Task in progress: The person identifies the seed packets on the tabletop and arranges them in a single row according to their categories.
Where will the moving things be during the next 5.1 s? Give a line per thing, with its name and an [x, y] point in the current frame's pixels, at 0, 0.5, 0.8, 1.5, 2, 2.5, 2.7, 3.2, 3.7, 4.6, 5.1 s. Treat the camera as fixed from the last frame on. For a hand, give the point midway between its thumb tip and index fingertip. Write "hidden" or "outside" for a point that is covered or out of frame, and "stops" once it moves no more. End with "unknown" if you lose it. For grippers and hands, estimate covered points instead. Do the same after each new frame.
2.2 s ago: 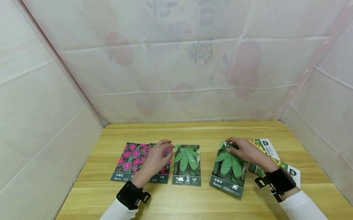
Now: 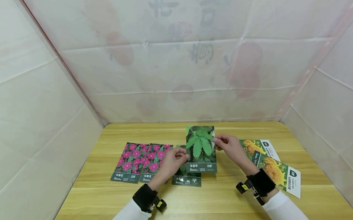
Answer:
green mimosa leaf seed packet: [201, 149] [205, 151] [213, 156] [219, 163] [220, 163] [216, 165] stops
yellow sunflower seed packet: [256, 149] [256, 149] [256, 149] [256, 149] [256, 149] [256, 149] [256, 149] [256, 149] [257, 146] [266, 144] [269, 146]
left hand: [186, 158] [184, 154] [180, 153] [178, 153] [177, 154] [176, 153] [177, 154] [173, 152] [170, 153] [167, 152] [167, 152]
right hand: [211, 141] [218, 143] [226, 149] [227, 156] [227, 161] [226, 161] [227, 161] [243, 154] [247, 154] [271, 154] [277, 164]

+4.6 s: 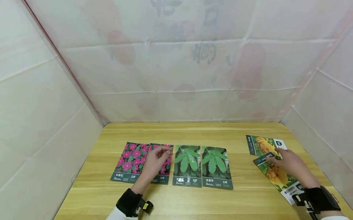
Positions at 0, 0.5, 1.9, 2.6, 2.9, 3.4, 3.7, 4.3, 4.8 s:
yellow sunflower seed packet: [280, 177] [280, 178] [256, 161] [225, 157] [216, 159] [212, 158] [212, 157] [206, 152] [200, 139]
left hand: [168, 153] [167, 153] [170, 152] [178, 154] [185, 154] [188, 155] [187, 156] [179, 154] [175, 149]
right hand: [272, 156] [277, 165] [252, 144] [220, 140] [211, 142] [206, 142] [205, 143] [224, 133] [226, 135]

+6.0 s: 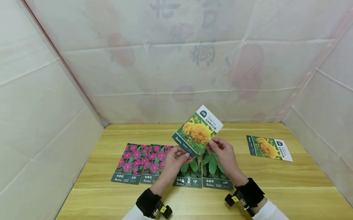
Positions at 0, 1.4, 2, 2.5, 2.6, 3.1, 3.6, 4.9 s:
yellow sunflower seed packet: [198, 131] [214, 138] [239, 155] [246, 164] [246, 165] [246, 168] stops
left hand: [186, 155] [177, 153] [170, 152] [166, 153] [166, 154] [165, 153] [164, 154] [162, 155]
right hand: [207, 144] [228, 141] [253, 151] [259, 160] [259, 161] [259, 168] [280, 156] [279, 157]

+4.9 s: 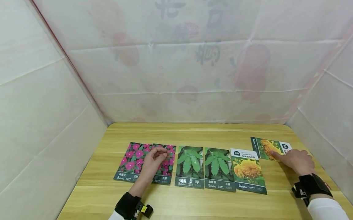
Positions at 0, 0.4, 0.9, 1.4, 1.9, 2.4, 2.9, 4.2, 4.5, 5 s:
yellow sunflower seed packet: [272, 149] [276, 150] [280, 142] [282, 136] [267, 136] [246, 141] [229, 145] [209, 152] [207, 150] [201, 141]
left hand: [164, 154] [164, 154] [163, 154] [163, 154] [164, 151] [168, 154] [174, 155] [186, 158] [185, 157] [183, 157]
right hand: [283, 159] [296, 152] [302, 142] [305, 137] [288, 135] [265, 136] [244, 137] [221, 142] [223, 140] [220, 146]

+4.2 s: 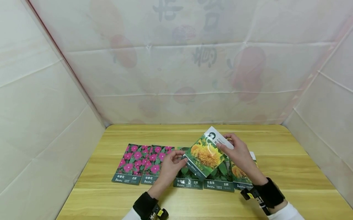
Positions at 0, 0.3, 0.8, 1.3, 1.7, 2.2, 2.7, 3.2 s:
yellow sunflower seed packet: [207, 153] [205, 150] [200, 142] [198, 141] [198, 141] [199, 143] [215, 143] [239, 146]
left hand: [184, 158] [183, 158] [181, 157] [182, 158] [183, 159] [186, 160] [179, 158] [172, 156]
right hand: [219, 143] [221, 140] [218, 146] [212, 148] [211, 148] [214, 148] [229, 148] [253, 150]

